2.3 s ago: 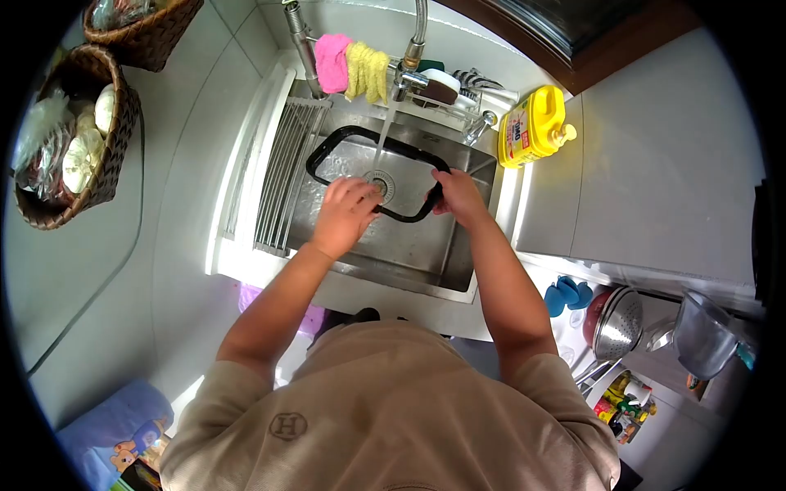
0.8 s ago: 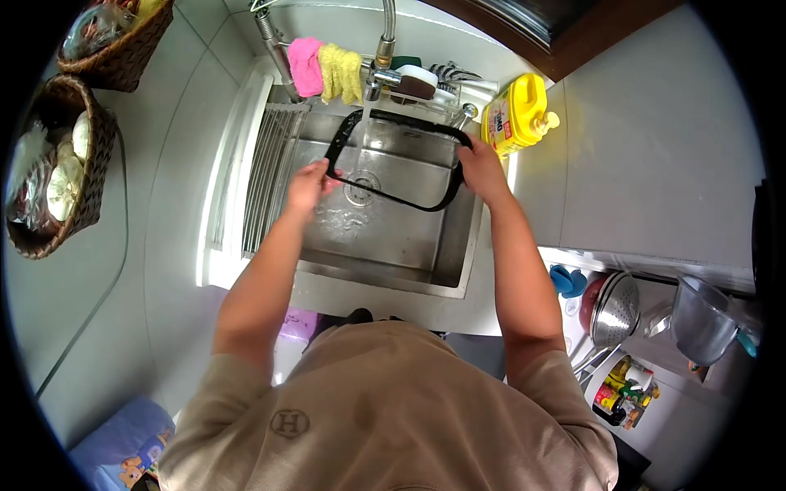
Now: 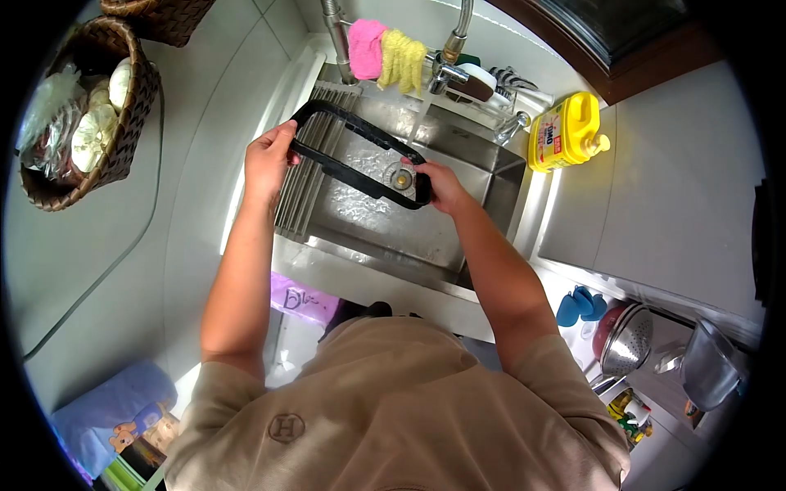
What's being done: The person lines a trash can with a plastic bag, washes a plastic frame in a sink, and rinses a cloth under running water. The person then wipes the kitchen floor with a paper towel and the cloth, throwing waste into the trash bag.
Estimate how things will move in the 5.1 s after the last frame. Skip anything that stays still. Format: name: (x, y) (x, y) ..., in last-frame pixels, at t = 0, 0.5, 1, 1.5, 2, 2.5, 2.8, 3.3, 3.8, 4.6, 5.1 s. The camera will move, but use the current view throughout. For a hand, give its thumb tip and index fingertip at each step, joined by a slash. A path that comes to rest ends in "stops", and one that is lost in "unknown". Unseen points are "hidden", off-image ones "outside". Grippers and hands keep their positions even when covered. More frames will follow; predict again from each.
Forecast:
black rectangular plastic frame: (359, 153) (370, 163) (382, 168) (381, 149) (371, 124) (366, 111) (381, 111) (426, 121) (445, 135) (437, 180) (440, 179)
left hand: (292, 121)/(301, 129) (301, 141)/(307, 152) (321, 137)/(325, 147) (314, 128)/(317, 128) (316, 116)/(312, 98) (300, 114)/(296, 92) (304, 123)/(302, 106) (369, 133)/(375, 138) (387, 154)/(388, 166) (377, 119)/(387, 97) (382, 138)/(366, 147)
right hand: (417, 166)/(405, 161) (425, 159)/(421, 158) (398, 144)/(412, 143) (420, 132)/(426, 126) (430, 123)/(437, 126) (430, 123)/(430, 120) (442, 130)/(441, 136) (491, 141)/(495, 132) (503, 150)/(507, 152) (491, 189)/(495, 188) (491, 197)/(491, 196)

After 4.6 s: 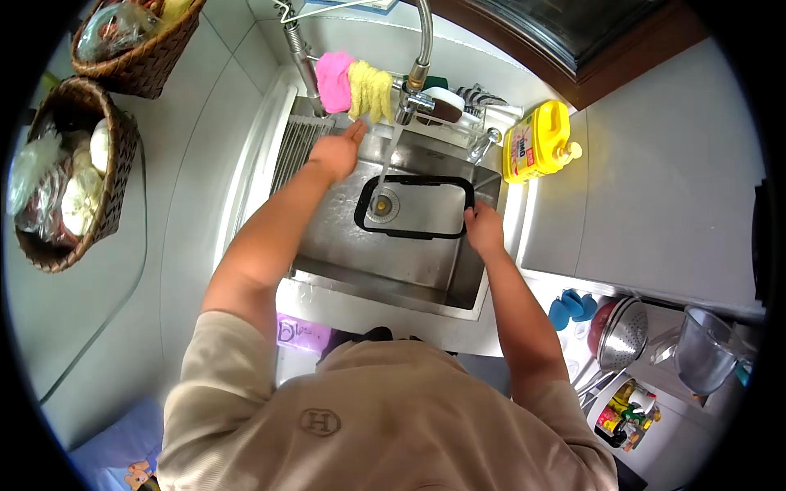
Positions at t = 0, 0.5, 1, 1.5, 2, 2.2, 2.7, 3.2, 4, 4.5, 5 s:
black rectangular plastic frame: (414, 206) (414, 207) (387, 209) (314, 280) (274, 347) (284, 334) (286, 330) (290, 319) (303, 333) stops
left hand: (351, 151)/(359, 128) (358, 169)/(343, 179) (325, 212)/(331, 230) (252, 295)/(265, 301) (234, 346)/(225, 331) (250, 336)/(237, 317) (251, 328)/(242, 311) (263, 326)/(248, 307) (261, 351)/(247, 328) (320, 214)/(306, 178) (325, 139)/(318, 129)
right hand: (468, 209)/(472, 206) (469, 216)/(469, 215) (441, 221)/(441, 217) (383, 270)/(387, 262) (316, 367)/(323, 356) (323, 353)/(331, 343) (324, 349)/(333, 335) (327, 335)/(339, 319) (293, 353)/(305, 333) (367, 173)/(397, 145) (379, 145)/(382, 135)

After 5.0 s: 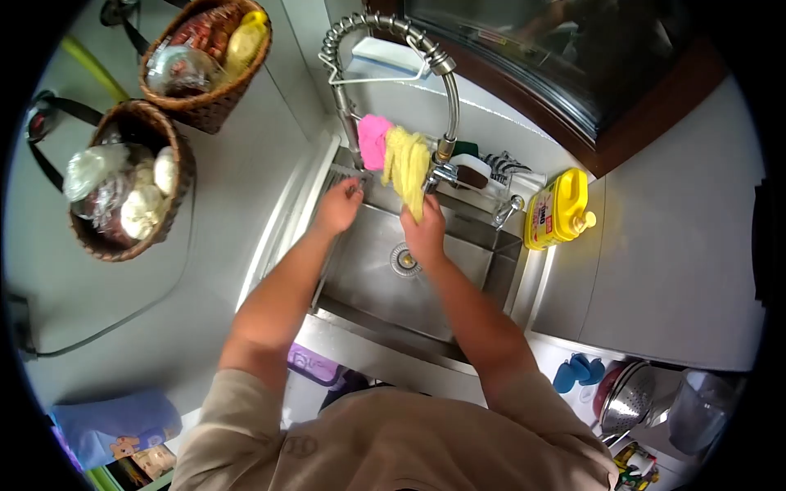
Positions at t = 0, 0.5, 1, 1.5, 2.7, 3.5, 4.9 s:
yellow cleaning cloth: (408, 166) (437, 246) (430, 247) (399, 247) (396, 221) (426, 240) (359, 275)
left hand: (359, 193)/(354, 182) (392, 186)/(381, 160) (384, 183)/(387, 161) (379, 234)/(391, 240) (382, 215)/(404, 215) (412, 201)/(410, 196) (349, 275)/(350, 262)
right hand: (406, 206)/(410, 197) (448, 249)/(445, 240) (449, 234)/(440, 231) (408, 212)/(403, 212) (409, 211)/(403, 209) (435, 230)/(431, 216) (355, 280)/(357, 265)

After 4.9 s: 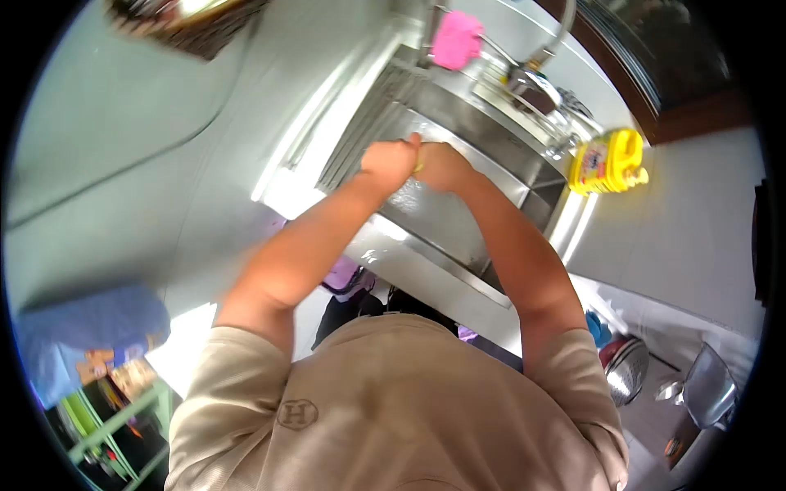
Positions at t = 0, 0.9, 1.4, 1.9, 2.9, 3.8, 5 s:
yellow cleaning cloth: (418, 164) (268, 246) hidden hidden (326, 276) (322, 280) (309, 291)
white paper towel: hidden hidden hidden hidden (309, 281) (296, 260) (319, 258)
left hand: (404, 163)/(407, 150) (247, 304)/(242, 289) (277, 327)/(277, 318) (283, 325)/(283, 319) (314, 286)/(311, 277) (302, 262)/(303, 262) (303, 285)/(308, 285)
right hand: (411, 169)/(414, 156) (262, 251)/(277, 240) (264, 258)/(266, 250) (282, 262)/(284, 251) (325, 278)/(329, 273) (332, 286)/(338, 284) (321, 265)/(321, 263)

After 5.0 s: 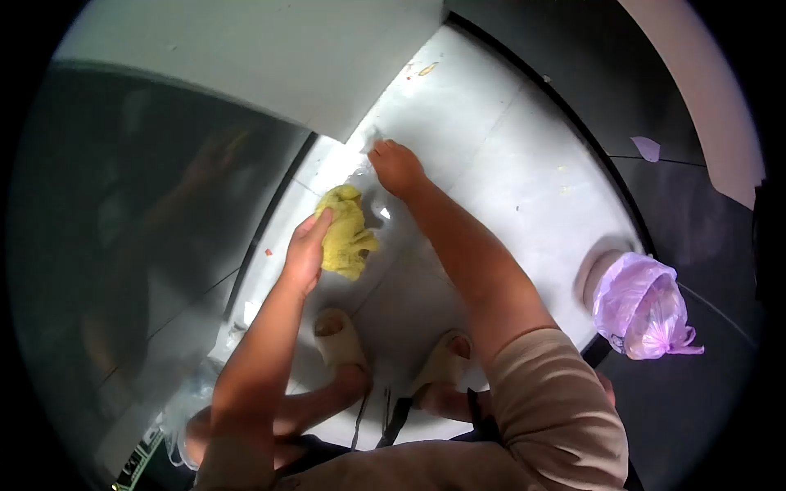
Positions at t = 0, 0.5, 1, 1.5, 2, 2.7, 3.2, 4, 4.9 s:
yellow cleaning cloth: (345, 231) (360, 210) (368, 208) (454, 220) (477, 211) (466, 222) (530, 228) (638, 340) (617, 316)
white paper towel: (373, 140) (443, 49) (399, 94) (555, 167) (576, 158) (488, 180) (567, 205) (669, 326) (654, 284)
left hand: (326, 210)/(342, 210) (343, 197)/(359, 196) (350, 195)/(365, 195) (445, 199)/(454, 202) (475, 191)/(477, 196) (466, 201)/(471, 208) (542, 178)/(540, 180) (662, 325)/(648, 323) (633, 307)/(620, 309)
right hand: (379, 160)/(376, 155) (435, 57)/(438, 49) (395, 121)/(393, 106) (563, 177)/(563, 168) (581, 162)/(581, 153) (482, 202)/(490, 189) (579, 206)/(581, 192) (668, 338)/(672, 334) (650, 305)/(646, 302)

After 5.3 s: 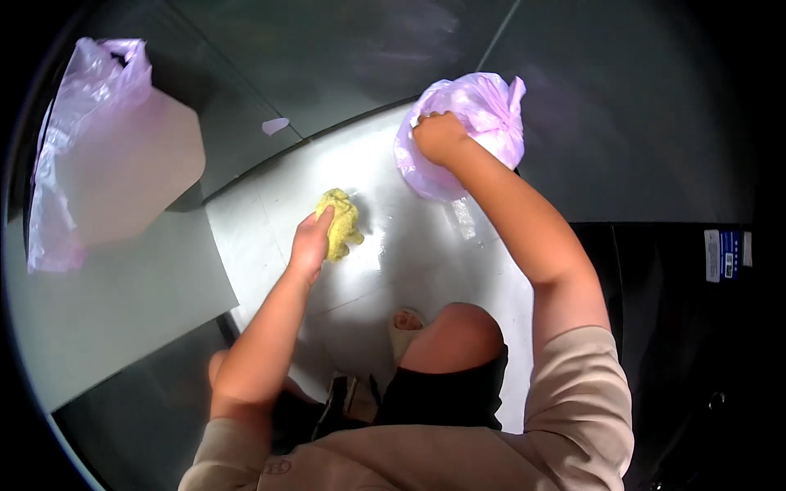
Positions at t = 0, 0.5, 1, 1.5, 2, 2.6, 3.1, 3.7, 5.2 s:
yellow cleaning cloth: (339, 221) (322, 224) (275, 237) (253, 254) (255, 248) (241, 241) (312, 168) (363, 182) (254, 319)
white paper towel: (418, 123) (442, 140) stops
left hand: (328, 207)/(341, 213) (312, 225)/(325, 226) (249, 234)/(255, 242) (222, 260)/(227, 258) (234, 263)/(237, 266) (266, 291)/(243, 290) (263, 288)/(243, 289) (261, 294)/(245, 290) (301, 392)/(297, 387)
right hand: (426, 138)/(424, 135) (343, 220)/(315, 198) (292, 220)/(293, 216) (261, 225)/(265, 222) (262, 220)/(268, 219) (238, 256)/(225, 248) (295, 162)/(303, 140) (350, 179)/(357, 158) (261, 332)/(248, 328)

